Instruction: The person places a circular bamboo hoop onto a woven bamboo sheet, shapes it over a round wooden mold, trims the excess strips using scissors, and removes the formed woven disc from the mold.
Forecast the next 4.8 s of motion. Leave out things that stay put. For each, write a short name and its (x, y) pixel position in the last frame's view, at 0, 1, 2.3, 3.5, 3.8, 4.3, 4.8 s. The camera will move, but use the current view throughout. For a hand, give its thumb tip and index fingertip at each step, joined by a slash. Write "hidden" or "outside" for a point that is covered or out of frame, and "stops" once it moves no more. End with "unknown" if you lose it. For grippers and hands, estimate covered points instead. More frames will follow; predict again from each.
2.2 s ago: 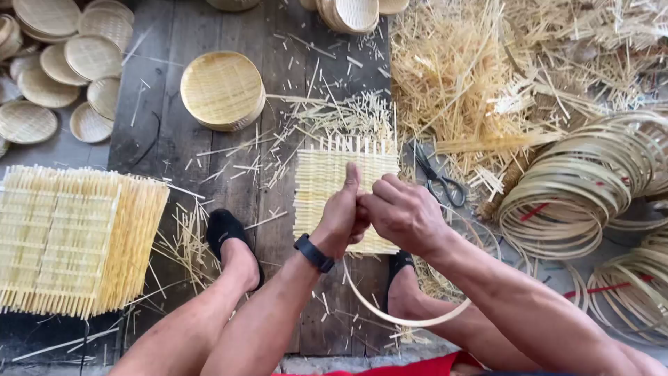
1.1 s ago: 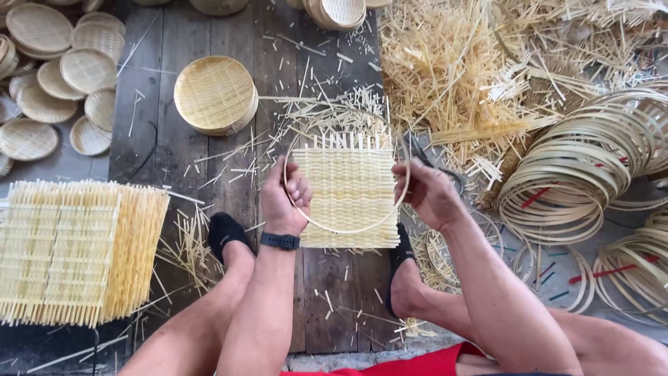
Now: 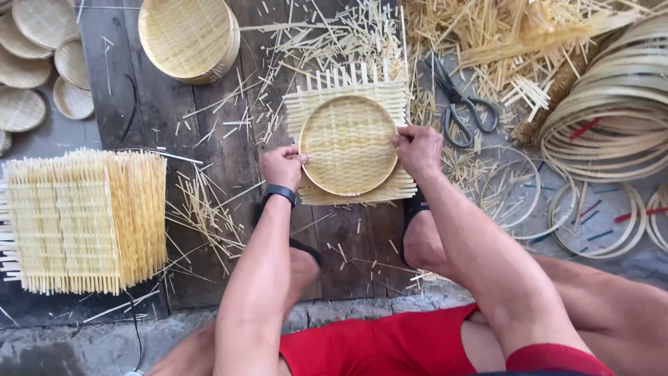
thin bamboo hoop: (349, 145) (345, 145) (348, 134) (347, 134) (342, 140) (359, 143) (364, 140)
woven bamboo sheet: (349, 142) (331, 132) (348, 116) (361, 93) (356, 107) (370, 106) (378, 104)
round wooden mold: hidden hidden hidden (348, 134) (344, 140) (360, 142) (366, 140)
large metal scissors: (458, 102) (458, 102) (458, 102) (448, 109) (392, 137) (422, 137) (421, 124)
left hand: (303, 157)/(297, 148) (308, 126)/(301, 112) (352, 125)/(338, 103) (363, 153)/(344, 101) (358, 165)/(358, 115) (385, 157)/(352, 114) (379, 169)/(373, 111)
right hand: (397, 136)/(400, 129) (357, 170)/(367, 135) (490, 72)/(497, 77) (432, 142)/(441, 147) (384, 161)/(398, 174) (423, 161)/(442, 147) (428, 140)/(444, 131)

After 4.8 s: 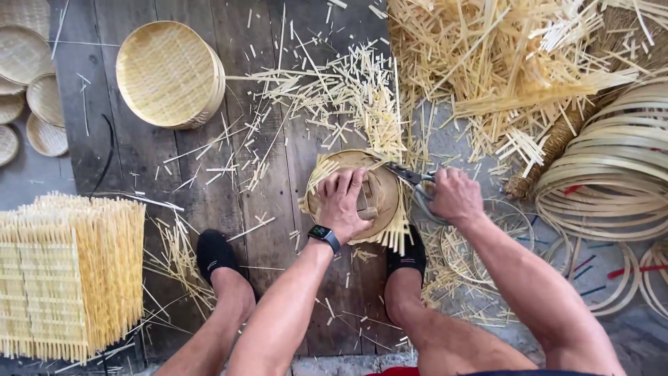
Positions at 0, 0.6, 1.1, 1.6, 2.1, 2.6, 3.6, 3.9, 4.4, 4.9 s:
large metal scissors: (415, 182) (408, 179) (407, 173) (416, 171) (412, 170) (406, 172) (408, 173) (401, 172) (467, 152) (461, 157)
left hand: (369, 224)/(363, 168) (373, 206)/(341, 167) (359, 215)/(378, 174) (373, 217)/(377, 184) (362, 225)/(379, 199) (371, 207)/(329, 174) (359, 224)/(373, 195) (350, 230)/(376, 206) (346, 171)/(336, 148) (358, 158)/(344, 160)
right hand: (425, 190)/(444, 179) (417, 190)/(436, 176) (419, 181)/(436, 171) (435, 176)/(446, 166) (429, 182)/(445, 167) (414, 187)/(436, 171) (425, 176)/(438, 165) (407, 179)/(425, 160) (455, 183)/(490, 166) (391, 186)/(395, 188)

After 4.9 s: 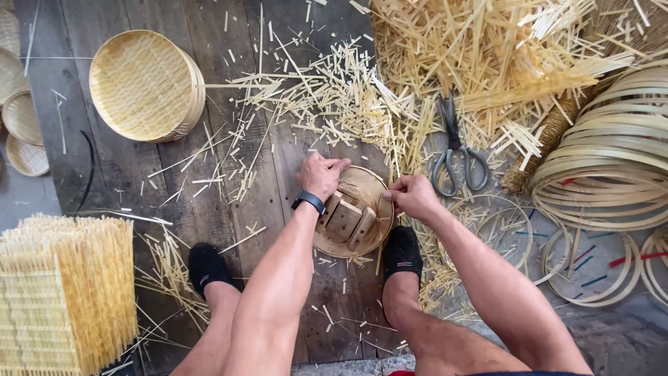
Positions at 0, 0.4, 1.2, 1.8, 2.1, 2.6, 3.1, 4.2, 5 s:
thin bamboo hoop: (350, 211) (351, 215) (341, 215) (336, 204) (313, 203) (298, 192) (114, 104) (144, 90) (144, 90)
woven bamboo sheet: (350, 211) (351, 215) (341, 214) (334, 202) (314, 203) (299, 191) (114, 104) (146, 90) (146, 90)
round wooden mold: (350, 212) (351, 215) (342, 214) (351, 208) (409, 198) (413, 224) (374, 223) (373, 222) (370, 229)
left hand: (350, 163)/(337, 166) (308, 203)/(303, 202) (323, 248)/(328, 247) (312, 221)/(311, 200) (267, 190)/(275, 191) (331, 230)/(332, 212) (150, 161)/(156, 146) (267, 85)/(273, 82) (124, 253)/(50, 251)
right hand: (386, 190)/(390, 192) (391, 213)/(401, 218) (380, 234)/(380, 237) (353, 236)/(368, 212) (447, 207)/(422, 198) (445, 247)/(426, 222) (411, 231)/(399, 218) (431, 220)/(409, 213) (403, 238)/(399, 218)

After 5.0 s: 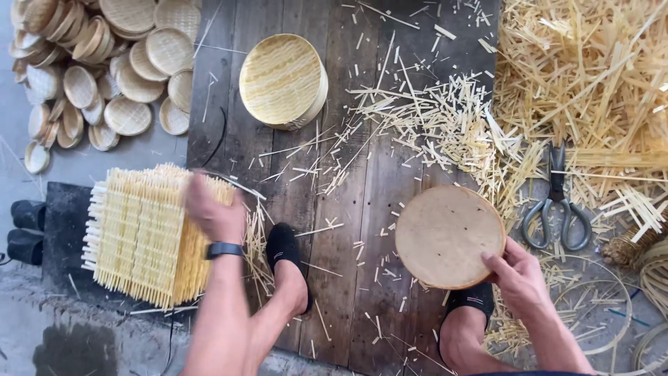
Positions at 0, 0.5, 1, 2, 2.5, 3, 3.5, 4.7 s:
round wooden mold: (450, 237) (425, 212) hidden hidden hidden hidden hidden hidden
woven bamboo sheet: (136, 238) (96, 231) (419, 222) (425, 197) stops
thin bamboo hoop: hidden hidden hidden hidden outside (462, 259) (428, 230) (425, 197)
left hand: (237, 191)/(196, 171) (113, 228)/(112, 232) (413, 289)/(425, 272) (353, 191)/(334, 172) (453, 204)/(453, 191) (376, 178)/(383, 204) (357, 188)/(368, 198) (379, 190)/(373, 182)
right hand: (486, 253)/(483, 235) (473, 246)/(465, 233) (472, 235)/(469, 227) (627, 298)/(660, 301) outside (631, 224)/(590, 225) (516, 209)/(503, 210) (477, 207)/(485, 203)

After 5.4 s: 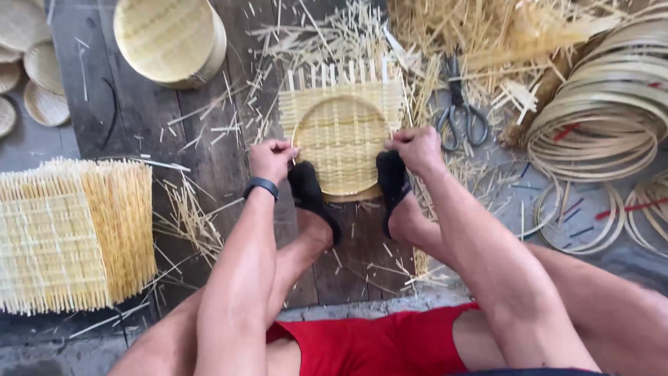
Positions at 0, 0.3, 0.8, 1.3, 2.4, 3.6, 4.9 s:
round wooden mold: hidden hidden hidden hidden hidden (358, 141) (368, 132)
large metal scissors: (457, 104) (457, 104) (457, 104) (457, 104) (457, 104) (457, 151) (421, 126)
woven bamboo sheet: (342, 134) (344, 119) (357, 108) (369, 97) (348, 144) (360, 141) (370, 133)
thin bamboo hoop: (341, 145) (348, 135) (352, 121) (361, 113) (349, 141) (358, 141) (368, 132)
left hand: (297, 153)/(292, 150) (341, 103)/(338, 85) (338, 67)/(342, 64) (350, 64)/(349, 61) (356, 122)/(346, 100) (375, 160)/(375, 118) (379, 153)/(384, 109)
right hand: (386, 146)/(396, 140) (332, 201)/(327, 150) (339, 160)/(327, 128) (338, 169)/(334, 128) (471, 85)/(478, 89) (440, 177)/(446, 180) (426, 137)/(442, 136)

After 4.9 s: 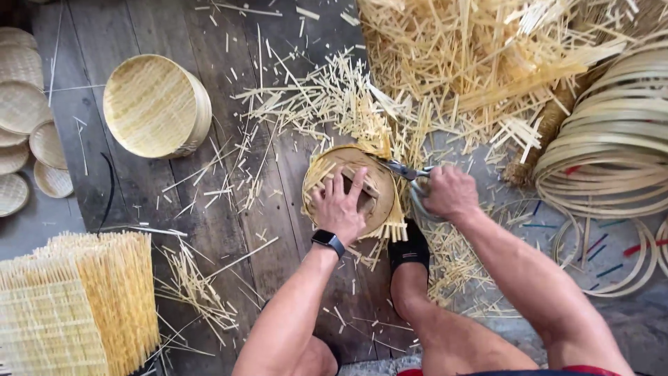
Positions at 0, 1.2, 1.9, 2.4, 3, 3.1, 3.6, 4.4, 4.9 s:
round wooden mold: (351, 192) (353, 192) (354, 199) (351, 193) (347, 193) (350, 199) (350, 200) (343, 200) (345, 205)
large metal scissors: (411, 175) (412, 165) (416, 169) (410, 166) (408, 163) (393, 165) (402, 168) (396, 168) (461, 146)
woven bamboo sheet: (353, 193) (353, 189) (354, 195) (348, 191) (345, 191) (349, 196) (350, 200) (343, 200) (345, 205)
thin bamboo hoop: (351, 192) (353, 192) (354, 199) (351, 193) (347, 193) (350, 199) (350, 200) (343, 200) (345, 205)
left hand: (365, 211)/(364, 169) (369, 213)/(340, 162) (355, 227)/(363, 164) (365, 214)/(340, 161) (340, 219)/(362, 171) (340, 219)/(368, 173) (369, 221)/(376, 187) (371, 232)/(364, 224) (330, 155)/(323, 152)
right hand: (419, 185)/(438, 181) (437, 171)/(444, 163) (431, 176)/(439, 163) (433, 172)/(438, 158) (416, 175)/(438, 158) (413, 179)/(425, 154) (429, 172)/(433, 160) (410, 170)/(422, 168) (426, 188)/(436, 176)

